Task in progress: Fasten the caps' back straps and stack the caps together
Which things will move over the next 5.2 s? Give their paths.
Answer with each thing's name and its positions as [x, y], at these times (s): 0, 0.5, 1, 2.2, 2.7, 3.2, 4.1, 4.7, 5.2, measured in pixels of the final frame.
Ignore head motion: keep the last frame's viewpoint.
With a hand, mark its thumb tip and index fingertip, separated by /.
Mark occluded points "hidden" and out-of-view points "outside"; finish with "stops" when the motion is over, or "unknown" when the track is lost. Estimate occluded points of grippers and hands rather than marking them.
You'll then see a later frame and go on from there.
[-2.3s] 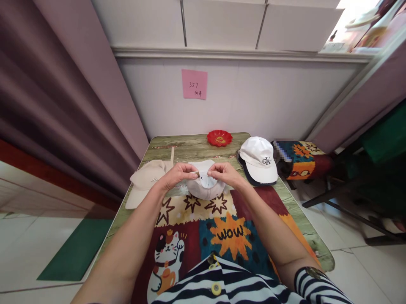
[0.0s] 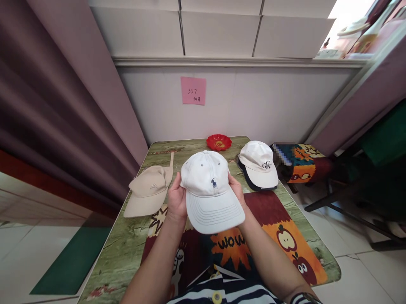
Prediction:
white cap with navy pony logo: [209, 189] [208, 184] [208, 186] [203, 182] [207, 194] [218, 170] [234, 136] [258, 159] [259, 163]
left hand: [181, 171]/[198, 164] [168, 173]/[200, 164] [168, 168]/[200, 152] [184, 172]/[196, 165] [172, 176]/[194, 170] unknown
right hand: [225, 171]/[210, 170] [243, 168]/[215, 163] [233, 166]/[204, 163] [220, 165]/[207, 164] [231, 166]/[217, 164] unknown

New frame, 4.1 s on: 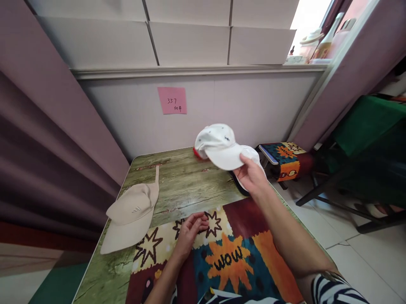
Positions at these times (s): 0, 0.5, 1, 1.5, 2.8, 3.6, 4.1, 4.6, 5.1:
white cap with navy pony logo: [219, 146] [247, 165] [249, 168] stops
beige cap: [131, 214] [131, 214] [131, 214] [131, 214] [137, 214] [197, 201] [199, 185] [187, 197] [187, 200]
left hand: [200, 217]/[205, 215] [205, 223]/[207, 219] [204, 224]/[207, 219] [203, 225]/[205, 222] [132, 199]/[122, 206] [179, 197]/[184, 188] [176, 173]/[174, 174] [173, 190]/[174, 191] [167, 198]/[168, 199]
right hand: [240, 157]/[241, 149] [259, 179]/[261, 176] [261, 185]/[263, 184] [266, 190]/[268, 196] [198, 190]/[200, 197] [215, 180]/[210, 178] [217, 180]/[216, 174] [208, 192]/[205, 187] [212, 180]/[209, 182]

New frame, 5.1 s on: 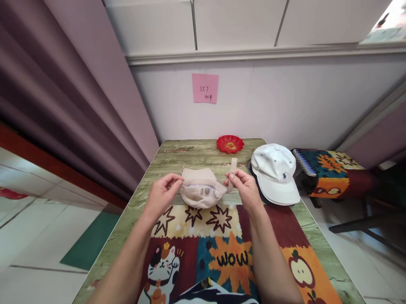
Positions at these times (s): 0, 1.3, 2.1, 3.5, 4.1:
left hand: [183, 181]/[183, 182] [203, 185]/[202, 179] [200, 183]/[203, 176] [204, 181]/[201, 181] [205, 183]/[203, 180]
right hand: [230, 175]/[226, 176] [220, 179]/[217, 184] [221, 179]/[218, 184] [216, 182]/[213, 186] [213, 181]/[213, 187]

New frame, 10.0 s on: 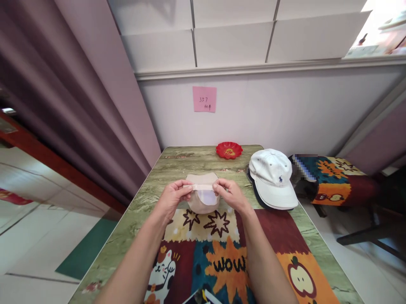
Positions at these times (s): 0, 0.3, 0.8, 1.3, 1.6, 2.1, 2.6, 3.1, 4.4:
left hand: [195, 188]/[193, 186] [199, 192]/[198, 190] [203, 196]/[202, 193] [206, 199]/[209, 193] [202, 196]/[203, 193] [200, 198]/[203, 195] stops
right hand: [214, 187]/[216, 194] [208, 191]/[208, 196] [204, 196]/[204, 197] [207, 194]/[208, 196] [218, 186]/[217, 195] [214, 197]/[214, 198] [210, 194]/[211, 197] stops

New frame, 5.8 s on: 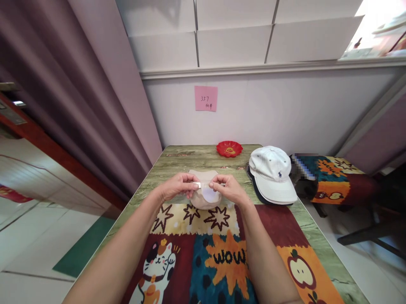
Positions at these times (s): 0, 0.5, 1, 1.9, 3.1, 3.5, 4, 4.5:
left hand: [200, 187]/[200, 187] [201, 185]/[204, 183] [204, 189]/[202, 183] [205, 191]/[205, 186] [204, 193]/[204, 185] [198, 187]/[196, 191] [192, 196]/[197, 183] [188, 185]/[192, 184]
right hand: [209, 185]/[212, 188] [207, 185]/[208, 189] [207, 186]/[208, 190] [205, 189]/[206, 193] [208, 188]/[209, 190] [214, 184]/[219, 191] [237, 189]/[226, 179] [223, 189]/[219, 185]

